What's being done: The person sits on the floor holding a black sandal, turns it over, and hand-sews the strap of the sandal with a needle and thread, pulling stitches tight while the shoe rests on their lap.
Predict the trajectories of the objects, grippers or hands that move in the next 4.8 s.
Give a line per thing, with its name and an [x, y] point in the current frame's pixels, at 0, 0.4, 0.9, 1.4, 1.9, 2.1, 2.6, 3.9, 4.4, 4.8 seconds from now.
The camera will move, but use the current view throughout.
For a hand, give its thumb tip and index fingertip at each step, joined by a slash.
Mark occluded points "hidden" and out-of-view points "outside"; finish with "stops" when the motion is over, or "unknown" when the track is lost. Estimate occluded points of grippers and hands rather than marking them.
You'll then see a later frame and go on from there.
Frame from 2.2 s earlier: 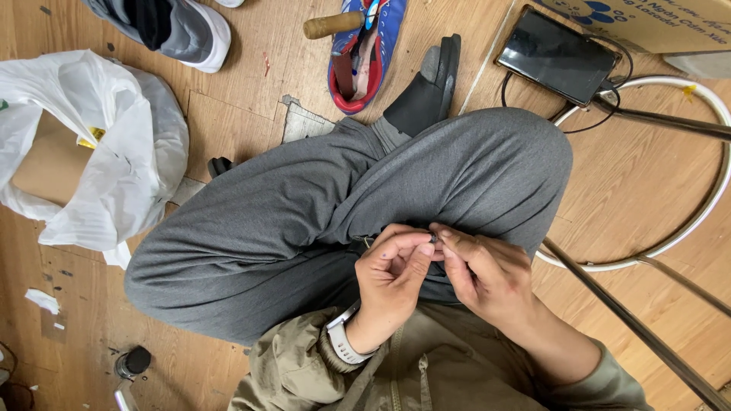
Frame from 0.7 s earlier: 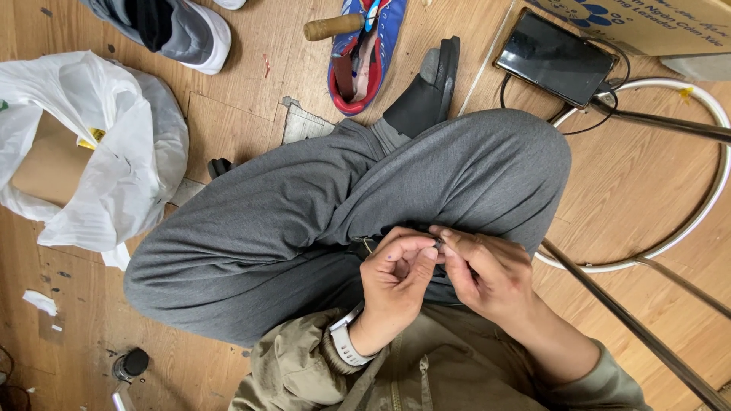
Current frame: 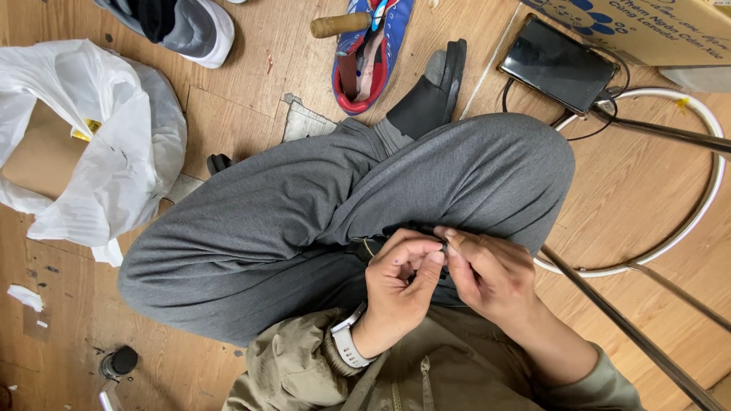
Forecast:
wooden-handled awl: hidden [551, 265] [545, 249] [546, 249] [546, 250] [547, 250] [546, 248] [549, 249] [555, 246] [558, 246]
left hand: [440, 258]/[442, 252] [438, 256]/[441, 252] [429, 246]/[439, 246] [429, 246]/[440, 246] [429, 245]/[442, 246] [430, 246]/[440, 247] [431, 243]/[441, 246] [436, 241]/[447, 244] stops
right hand: [449, 245]/[452, 235] [458, 253]/[450, 240] [465, 249]/[445, 246] [469, 250]/[445, 247] [465, 244]/[446, 244] [469, 251]/[446, 244] [474, 254]/[445, 246] [476, 251]/[449, 245] [478, 243]/[452, 237] [484, 250]/[453, 239]

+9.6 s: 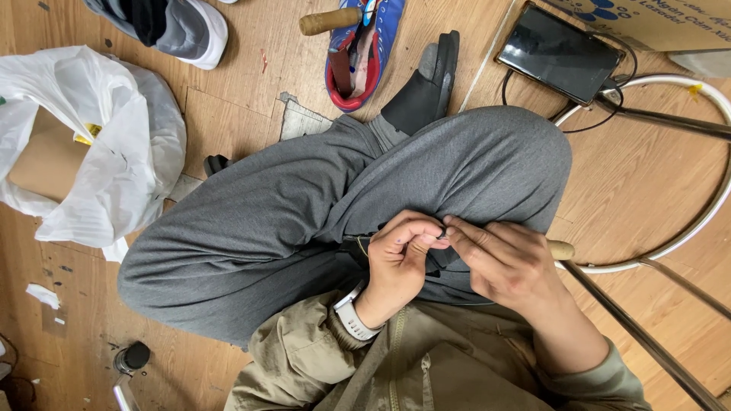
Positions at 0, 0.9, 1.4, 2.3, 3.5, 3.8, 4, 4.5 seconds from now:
wooden-handled awl: [559, 250] [560, 246] [561, 245] [459, 246] [554, 261] stops
right hand: [475, 240]/[453, 236] [477, 239]/[458, 241] [479, 237]/[455, 239] [465, 250]/[461, 236] [463, 236]/[448, 228] [465, 238]/[451, 231] [460, 237]/[448, 230] [458, 243]/[448, 229]

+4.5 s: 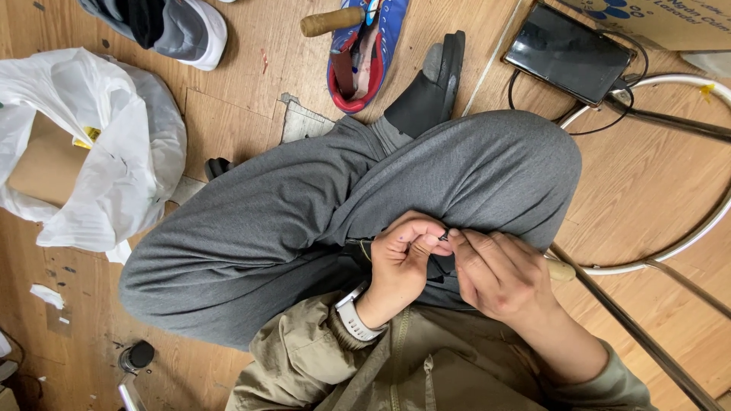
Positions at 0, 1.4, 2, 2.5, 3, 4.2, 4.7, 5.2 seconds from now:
right hand: [462, 249]/[452, 234] [469, 242]/[451, 236] [468, 241]/[452, 237] [464, 243]/[452, 234] [476, 244]/[449, 234] [474, 242]/[454, 243] [478, 240]/[454, 234] [481, 244]/[458, 241]

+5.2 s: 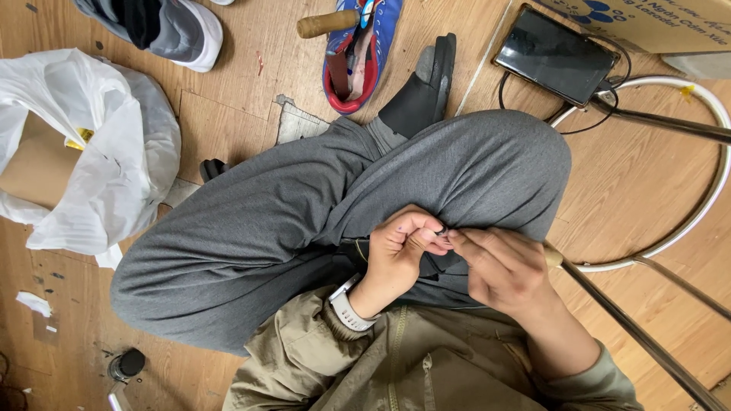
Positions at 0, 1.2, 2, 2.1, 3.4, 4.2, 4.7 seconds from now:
wooden-handled awl: [552, 257] [531, 260] [540, 256] [540, 255] [541, 254] [542, 251] [488, 268]
small black piece: [442, 232] [439, 240] [439, 240] [439, 240] [444, 245] [451, 243] [443, 244]
left hand: [430, 223]/[439, 230] [435, 237]/[440, 238] [437, 239]/[442, 244] [438, 239]/[443, 244] [435, 237]/[444, 244] [437, 238]/[450, 242] [434, 234]/[444, 236]
right hand: [477, 242]/[454, 239] [452, 243]/[444, 239] [450, 241]/[444, 238] [453, 239]/[445, 237] [455, 240]/[448, 247] [468, 236]/[458, 248] [464, 239]/[456, 246]

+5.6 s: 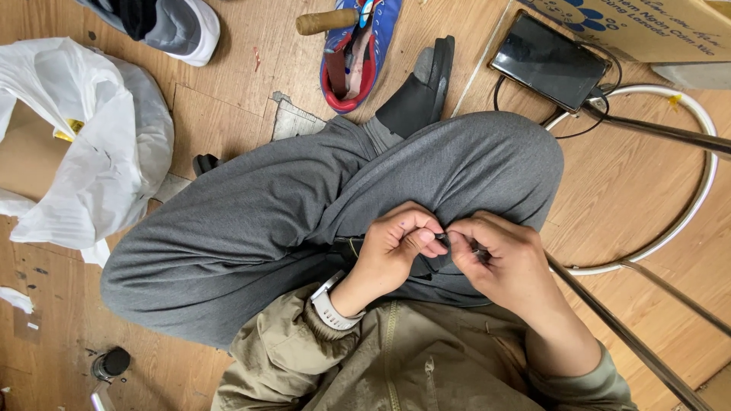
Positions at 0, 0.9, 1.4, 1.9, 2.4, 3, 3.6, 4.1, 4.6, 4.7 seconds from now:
wooden-handled awl: [481, 252] [480, 279] [476, 278] [484, 278] [484, 280] stops
small black piece: [442, 237] [406, 243] [398, 235] [402, 232] [403, 235] [405, 240] hidden hidden hidden hidden
left hand: [432, 228]/[441, 232] [397, 243]/[402, 240] [387, 237]/[392, 238] [399, 235]/[399, 232] [391, 234]/[402, 229] [387, 254]/[391, 264] [403, 268]/[419, 279] [407, 277]/[434, 282] stops
right hand: [452, 233]/[445, 235] [422, 242]/[416, 241] [416, 238]/[411, 244] [412, 234]/[409, 242] [414, 234]/[410, 241] [417, 241]/[414, 249] [425, 243]/[420, 250] [415, 243]/[424, 253] [410, 244]/[421, 254] [409, 245]/[422, 256]

